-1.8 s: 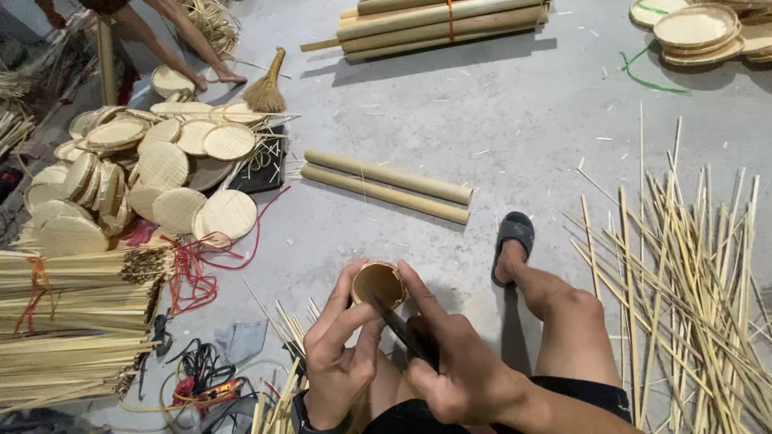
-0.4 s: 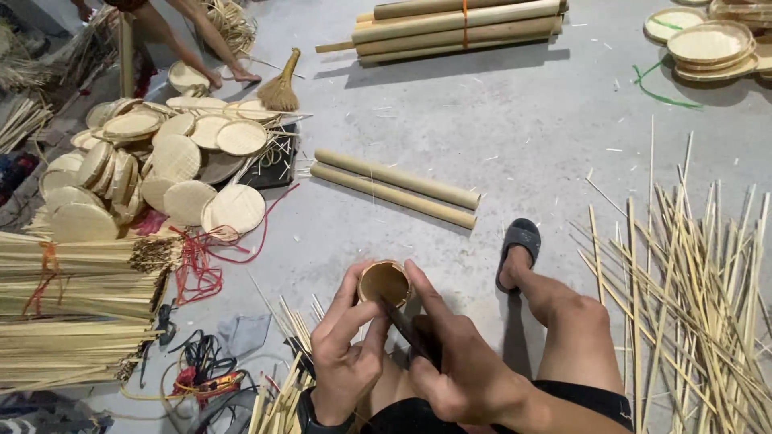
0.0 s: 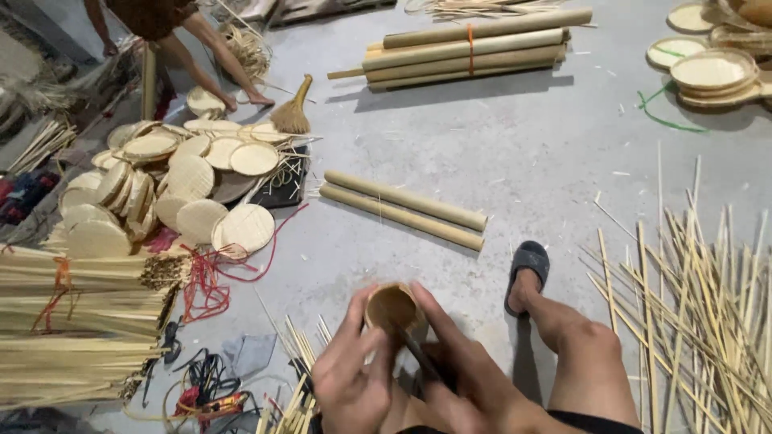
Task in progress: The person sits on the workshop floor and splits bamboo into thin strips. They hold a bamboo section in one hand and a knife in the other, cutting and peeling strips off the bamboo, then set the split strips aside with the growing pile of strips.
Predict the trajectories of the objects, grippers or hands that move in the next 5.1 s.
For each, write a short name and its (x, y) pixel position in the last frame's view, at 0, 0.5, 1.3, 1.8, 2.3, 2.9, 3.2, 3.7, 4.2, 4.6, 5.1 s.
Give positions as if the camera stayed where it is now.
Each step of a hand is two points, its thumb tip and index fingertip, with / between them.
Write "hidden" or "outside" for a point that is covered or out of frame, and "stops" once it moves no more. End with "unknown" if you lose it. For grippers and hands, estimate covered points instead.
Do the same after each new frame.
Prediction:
left hand: (392, 331)/(389, 320) (387, 335)/(392, 320) (402, 332)/(400, 317) (398, 334)/(394, 323) (385, 337)/(385, 328) (400, 340)/(399, 331) (396, 340)/(399, 328) (387, 334)/(384, 327) (401, 336)/(401, 322) (392, 339)/(389, 337) (389, 335)/(388, 324)
right hand: (429, 376)/(426, 295) (434, 365)/(423, 292) (434, 382)/(432, 281) (427, 379)/(426, 282) (428, 360)/(422, 293) (436, 389)/(433, 290) (436, 387)/(430, 291) (424, 359)/(421, 292) (434, 387)/(429, 287) (432, 392)/(428, 295) (432, 378)/(421, 301)

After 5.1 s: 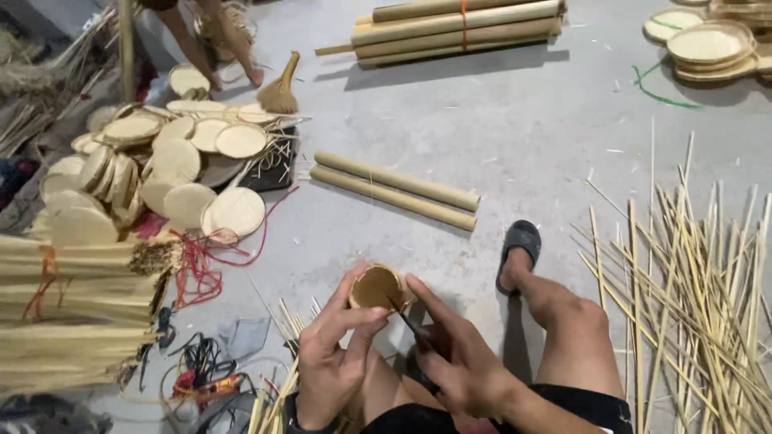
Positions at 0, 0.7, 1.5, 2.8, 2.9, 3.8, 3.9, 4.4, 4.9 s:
dark-bladed knife: (417, 335) (418, 361) (418, 344) (414, 345) (413, 345) (425, 333) (422, 333) (416, 346) (416, 352)
bamboo section: (378, 292) (390, 305) (392, 293) (390, 296) (388, 297) (379, 291) (376, 293) (388, 295) (384, 305)
left hand: (379, 318)/(377, 307) (388, 325)/(390, 313) (389, 317)/(386, 304) (386, 324)/(383, 317) (389, 322)/(388, 312) (385, 322)/(381, 311) (383, 320)/(381, 308) (389, 320)/(390, 304) (382, 325)/(376, 324)
right hand: (424, 358)/(411, 282) (435, 377)/(420, 290) (429, 370)/(419, 269) (429, 371)/(416, 272) (428, 374)/(417, 269) (429, 346)/(415, 277) (434, 361)/(414, 280) (427, 374)/(418, 270) (411, 378)/(416, 280)

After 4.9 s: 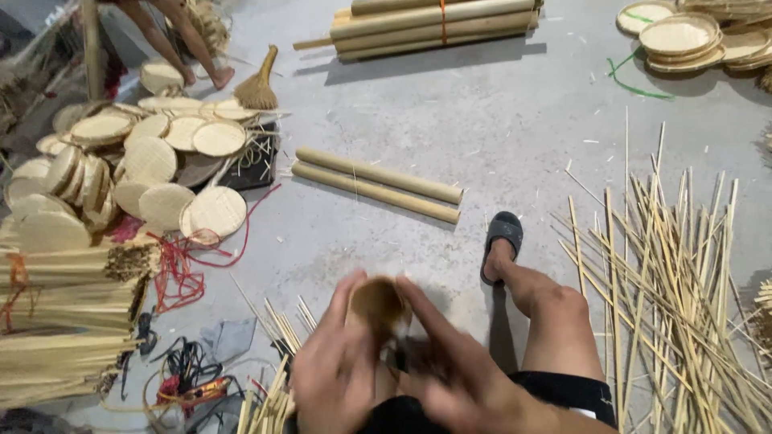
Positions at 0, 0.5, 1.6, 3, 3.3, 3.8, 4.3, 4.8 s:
dark-bladed knife: (410, 354) (423, 330) (411, 333) (414, 330) (418, 325) (408, 333) (417, 326) (416, 324)
bamboo section: (378, 307) (375, 288) (378, 284) stops
left hand: (376, 327)/(370, 327) (375, 317)/(376, 307) (385, 310)/(378, 295) (389, 307)/(382, 297) (390, 305)/(384, 293) (386, 308)/(380, 298) (390, 303)/(382, 291) (388, 307)/(384, 292)
right hand: (405, 380)/(410, 282) (423, 341)/(409, 274) (415, 355)/(400, 264) (417, 354)/(397, 261) (419, 350)/(400, 259) (414, 352)/(401, 261) (416, 346)/(399, 256) (417, 349)/(404, 263)

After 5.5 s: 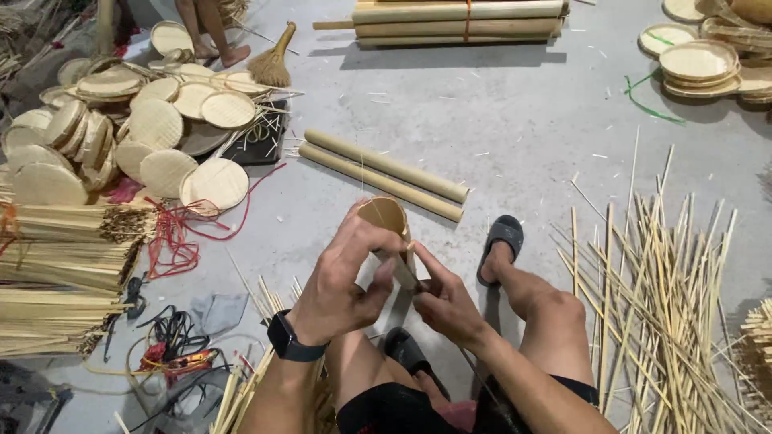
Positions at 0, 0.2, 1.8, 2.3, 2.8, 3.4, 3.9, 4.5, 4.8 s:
dark-bladed knife: (421, 289) (426, 293) (441, 324) hidden hidden outside stops
bamboo section: (387, 235) (386, 232) hidden hidden (366, 232) (352, 290) (359, 311) (357, 297) (381, 301)
narrow bamboo slat: hidden hidden hidden hidden hidden (642, 290) (616, 333) (577, 303) (518, 328)
right hand: (418, 299)/(414, 241) (417, 302)/(411, 249) (432, 342)/(440, 343) unknown

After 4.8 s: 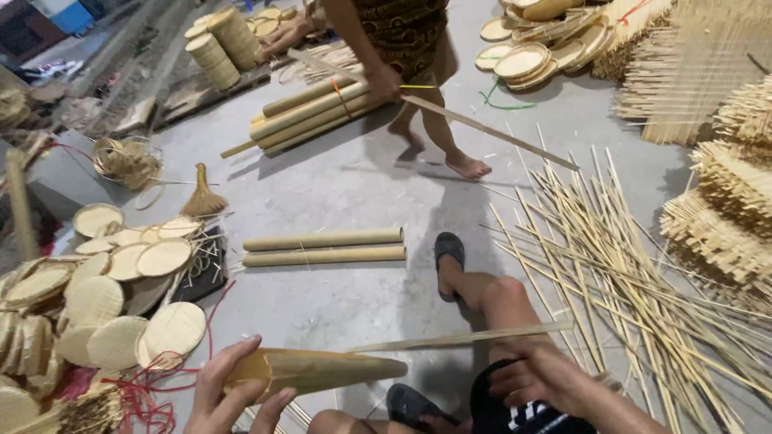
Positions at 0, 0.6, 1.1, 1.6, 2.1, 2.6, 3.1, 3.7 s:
bamboo section: (320, 370) (314, 343) (301, 345) (279, 376) (244, 392) (228, 403) (287, 372) (317, 364)
narrow bamboo slat: (464, 338) (343, 337) stops
wide bamboo slat: hidden hidden hidden (398, 300) (508, 301) (455, 288) (418, 351) (451, 337)
left hand: (293, 387)/(270, 382) (327, 383)/(311, 362) (310, 373)/(293, 369) (275, 392)/(259, 394) (225, 415)/(202, 414) (197, 415)/(134, 411) (307, 390)/(295, 366) (324, 379)/(298, 369)
right hand: (502, 334)/(494, 353) (340, 372)/(340, 359) (337, 362)/(342, 352) (379, 295)/(382, 296) (599, 248)/(608, 270) (534, 238)/(534, 252) (437, 342)/(426, 298) (337, 380)/(336, 372)

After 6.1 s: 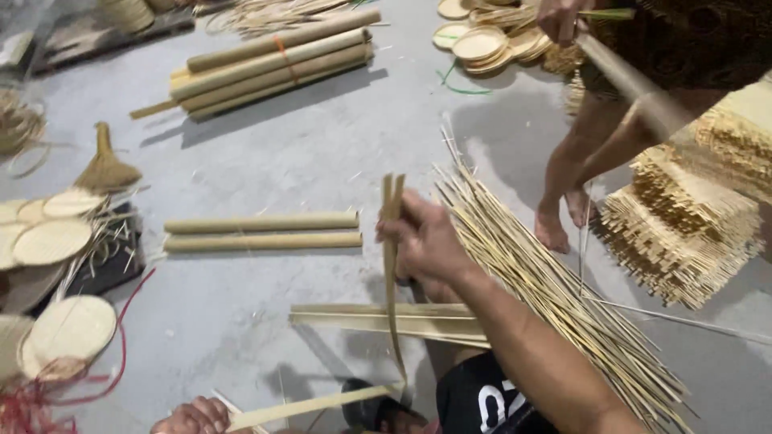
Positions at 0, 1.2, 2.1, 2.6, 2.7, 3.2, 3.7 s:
bamboo section: (393, 289) (356, 319) (349, 301) outside outside (294, 323) (178, 407)
right hand: (384, 227)/(380, 222) (332, 263)/(330, 261) (309, 301)/(310, 298) (438, 292)/(431, 292) (441, 312)/(431, 325) (274, 273)/(277, 286) (371, 206)/(373, 233)

